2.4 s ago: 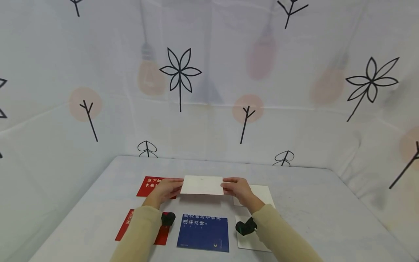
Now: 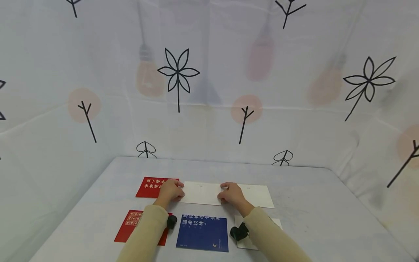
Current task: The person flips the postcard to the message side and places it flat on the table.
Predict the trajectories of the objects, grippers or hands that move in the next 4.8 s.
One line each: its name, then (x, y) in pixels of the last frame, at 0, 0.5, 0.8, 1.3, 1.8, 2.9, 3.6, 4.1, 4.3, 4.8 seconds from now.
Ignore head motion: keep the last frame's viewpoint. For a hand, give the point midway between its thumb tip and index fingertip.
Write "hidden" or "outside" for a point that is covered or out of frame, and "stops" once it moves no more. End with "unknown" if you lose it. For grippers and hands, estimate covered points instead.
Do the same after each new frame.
blue postcard with white back: (203, 232) (203, 232) (203, 232) (203, 232) (203, 232) (203, 232) (203, 233) (203, 232) (203, 231) (202, 223)
left hand: (189, 192) (189, 189) (190, 188) (190, 193) (188, 201) (187, 218) (187, 228) (186, 226) (187, 224) (186, 218)
right hand: (225, 194) (224, 192) (223, 193) (220, 198) (218, 205) (225, 225) (228, 230) (228, 228) (228, 227) (229, 221)

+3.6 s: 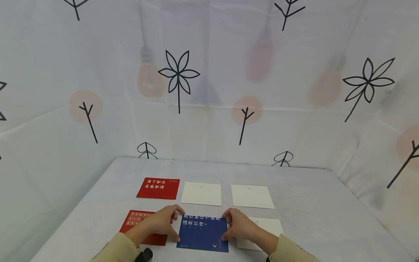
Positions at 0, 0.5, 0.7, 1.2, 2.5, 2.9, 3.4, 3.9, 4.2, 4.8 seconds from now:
blue postcard with white back: (203, 233) (203, 232) (203, 231) (202, 224) (199, 213) (199, 215) (199, 219) (198, 226) (198, 228) (198, 230)
left hand: (188, 228) (187, 226) (188, 224) (186, 218) (182, 212) (182, 214) (182, 216) (183, 223) stops
right hand: (228, 231) (228, 229) (228, 227) (229, 221) (229, 214) (227, 216) (227, 216) (226, 224) (226, 227) (225, 228)

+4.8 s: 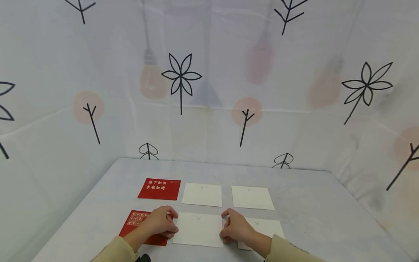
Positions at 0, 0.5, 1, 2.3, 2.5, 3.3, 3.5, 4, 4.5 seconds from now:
left hand: (184, 225) (183, 224) (177, 210) (158, 196) (156, 193) (149, 185) (148, 183) stops
right hand: (226, 228) (226, 226) (221, 217) (201, 199) (198, 196) (187, 187) (186, 185) (181, 186) (182, 186)

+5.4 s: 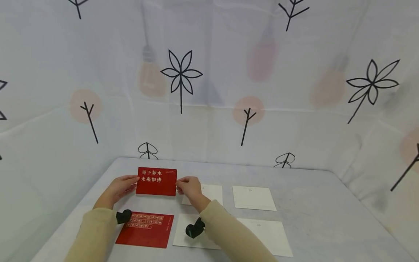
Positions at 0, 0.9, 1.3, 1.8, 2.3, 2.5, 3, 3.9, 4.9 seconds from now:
red postcard with two lines of large characters: (156, 181) (156, 181) (156, 181) (158, 182) (157, 186) (158, 188) (157, 190) stops
left hand: (142, 179) (142, 179) (142, 177) (144, 182) (144, 186) (143, 188) (143, 191) (142, 188) (134, 212)
right hand: (181, 183) (181, 180) (182, 181) (183, 184) (181, 189) (181, 191) (181, 193) (178, 192) (168, 215)

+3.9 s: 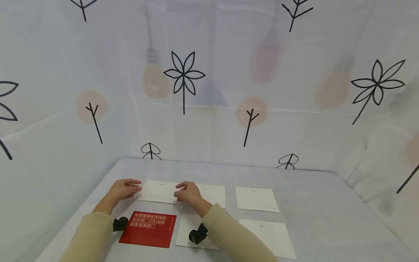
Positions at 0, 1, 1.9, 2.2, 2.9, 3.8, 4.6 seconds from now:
red postcard with rows of boxed characters: (149, 229) (149, 229) (148, 232) (148, 230) (146, 220) (145, 209) (145, 220)
left hand: (145, 188) (137, 212) (135, 227) (136, 224) (133, 212) (127, 210) (128, 219)
right hand: (180, 192) (171, 215) (175, 228) (176, 228) (173, 217) (172, 215) (174, 219)

